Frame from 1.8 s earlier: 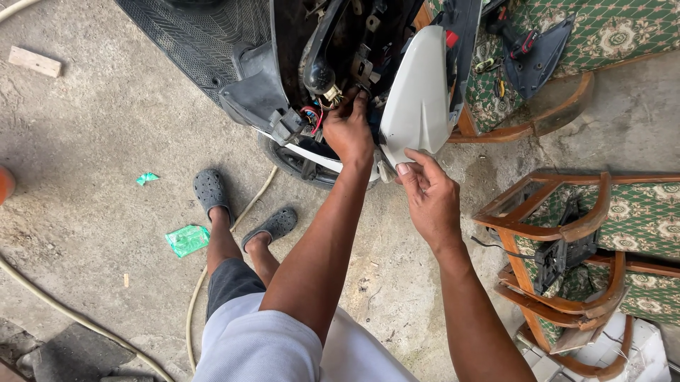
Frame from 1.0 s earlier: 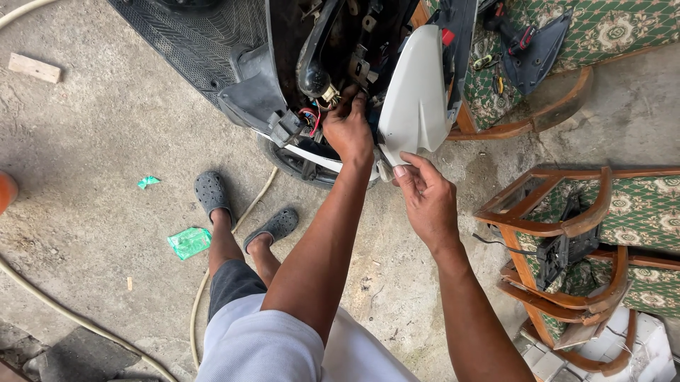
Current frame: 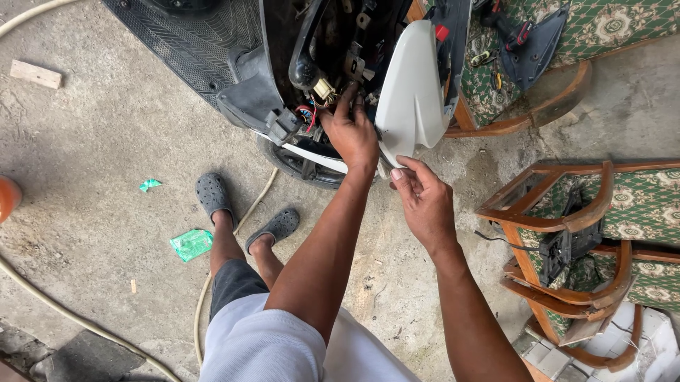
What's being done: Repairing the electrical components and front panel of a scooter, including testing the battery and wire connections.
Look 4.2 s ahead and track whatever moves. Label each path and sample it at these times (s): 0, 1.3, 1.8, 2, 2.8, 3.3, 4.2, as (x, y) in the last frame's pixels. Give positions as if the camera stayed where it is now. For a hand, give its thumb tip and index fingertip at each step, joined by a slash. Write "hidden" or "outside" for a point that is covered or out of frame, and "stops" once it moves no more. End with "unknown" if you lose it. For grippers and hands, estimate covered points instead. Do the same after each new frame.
left hand: (359, 99)/(353, 85) (352, 99)/(344, 83) (343, 106)/(342, 92) (344, 103)/(336, 86) (342, 106)/(338, 94) (341, 104)/(338, 90) (340, 103)/(335, 86)

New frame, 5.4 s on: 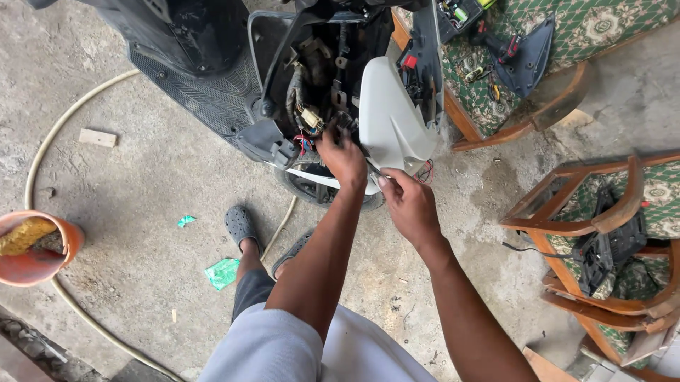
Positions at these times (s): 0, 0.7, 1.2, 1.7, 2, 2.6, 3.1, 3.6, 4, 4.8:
small metal wrench: (371, 167) hidden hidden hidden hidden hidden (352, 169) (344, 160) (351, 160) (350, 155)
left hand: (345, 134)/(335, 122) (341, 131)/(353, 124) (340, 144)/(353, 141) (340, 151)/(354, 148) (340, 152)/(354, 150) (344, 161)/(354, 153) (336, 185)/(338, 186) (340, 165)/(337, 161) (346, 160)/(346, 154) (348, 156)/(347, 153)
right hand: (380, 180)/(382, 172) (357, 153)/(353, 112) (353, 151)/(354, 122) (341, 162)/(347, 163) (351, 170)/(353, 175) (346, 167)/(354, 155) (354, 169)/(356, 159) (339, 160)/(341, 159) (359, 152)/(352, 157) (351, 158)/(357, 155)

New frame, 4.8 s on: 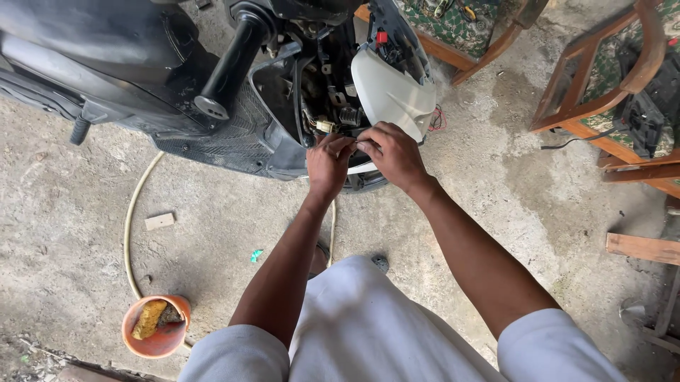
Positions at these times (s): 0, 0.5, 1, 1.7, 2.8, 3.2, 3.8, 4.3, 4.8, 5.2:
small metal wrench: (357, 142) (343, 152) (434, 147) (561, 181) (553, 34) (477, 60) hidden hidden hidden hidden
long double-ended ring wrench: hidden hidden hidden hidden hidden hidden hidden (428, 40) (452, 8) (509, 16)
left hand: (356, 144)/(353, 142) (341, 163)/(338, 161) (359, 159)/(347, 139) (496, 167)/(491, 156) (505, 15)/(495, 9) (482, 23)/(469, 26) (490, 4)/(478, 6) (464, 14)/(453, 16) (459, 7)/(439, 8) (499, 1)/(484, 11)
right hand: (358, 145)/(362, 139) (345, 152)/(355, 158) (435, 145)/(430, 149) (578, 168)/(564, 166) (563, 17)/(554, 21) (479, 54)/(477, 58) (453, 56)/(451, 57) (440, 49)/(439, 50) (453, 23)/(441, 18) (533, 30)/(517, 27)

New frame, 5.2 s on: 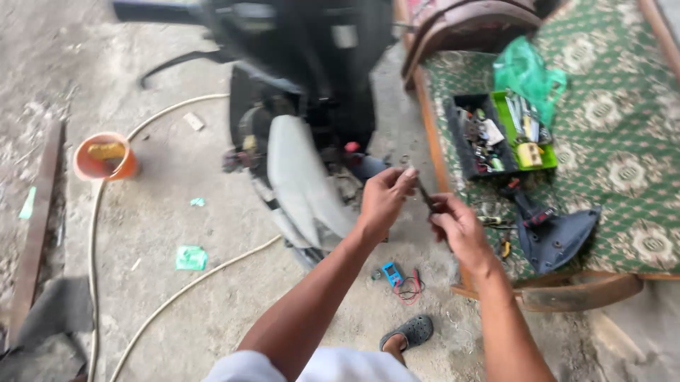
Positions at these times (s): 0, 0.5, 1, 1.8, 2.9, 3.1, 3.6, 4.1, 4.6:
long double-ended ring wrench: (422, 191) (314, 201) (284, 196) (316, 197) (353, 188) (353, 183) (353, 216) (342, 199) (349, 195)
left hand: (410, 171)/(412, 174) (291, 183)/(301, 182) (264, 177)/(275, 176) (298, 170)/(306, 173) (361, 230)/(376, 223) (371, 256)/(382, 249) (348, 274)/(353, 236) (352, 252)/(354, 227) (368, 233)/(374, 216)
right hand: (434, 216)/(426, 205) (318, 215)/(316, 201) (270, 214)/(264, 192) (305, 208)/(306, 196) (355, 199)/(367, 192) (355, 190)/(364, 188) (353, 220)/(360, 220) (348, 191)/(351, 191) (354, 182)/(361, 187)

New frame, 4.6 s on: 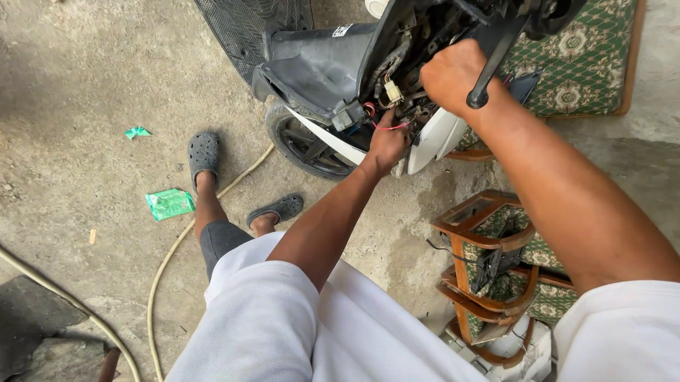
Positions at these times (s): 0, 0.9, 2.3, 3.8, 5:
long double-ended ring wrench: (422, 92) (417, 88) (429, 107) (447, 92) (423, 128)
left hand: (407, 127)/(400, 103) (388, 130)/(397, 99) (394, 131)/(394, 100) (402, 125)/(397, 98) (393, 125)/(388, 115)
right hand: (437, 79)/(442, 85) (429, 69)/(434, 75) (448, 106)/(453, 117) (455, 83)/(463, 90) (438, 147)/(440, 150)

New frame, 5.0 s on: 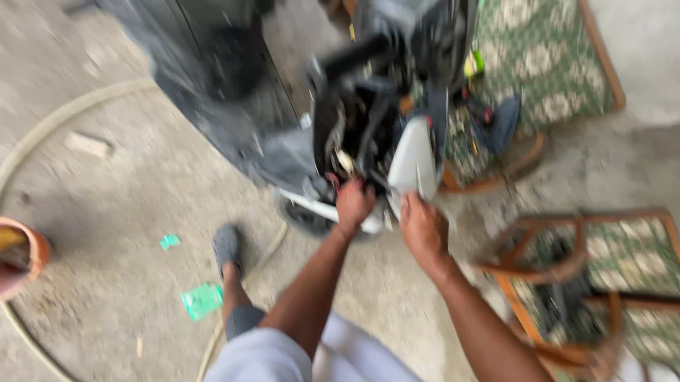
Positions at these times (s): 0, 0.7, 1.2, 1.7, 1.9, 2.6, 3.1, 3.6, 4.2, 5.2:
long double-ended ring wrench: (387, 186) (375, 177) (393, 192) (395, 178) (394, 169) (388, 169) (391, 178) (389, 179) (381, 177) (380, 146)
left hand: (370, 186)/(365, 178) (369, 196)/(355, 178) (371, 199)/(368, 181) (374, 191)/(365, 163) (375, 191)/(367, 159) (372, 188)/(362, 156) (372, 191)/(362, 154) (371, 190)/(364, 164) (367, 167)/(356, 169) (372, 185)/(361, 161)
right hand: (404, 199)/(408, 202) (387, 174)/(390, 176) (407, 207)/(411, 203) (408, 188)/(409, 187) (404, 168)/(408, 174) (406, 172)/(410, 175) (407, 190)/(410, 190) (407, 191)/(407, 191) (400, 194)/(401, 188) (394, 138)/(394, 139)

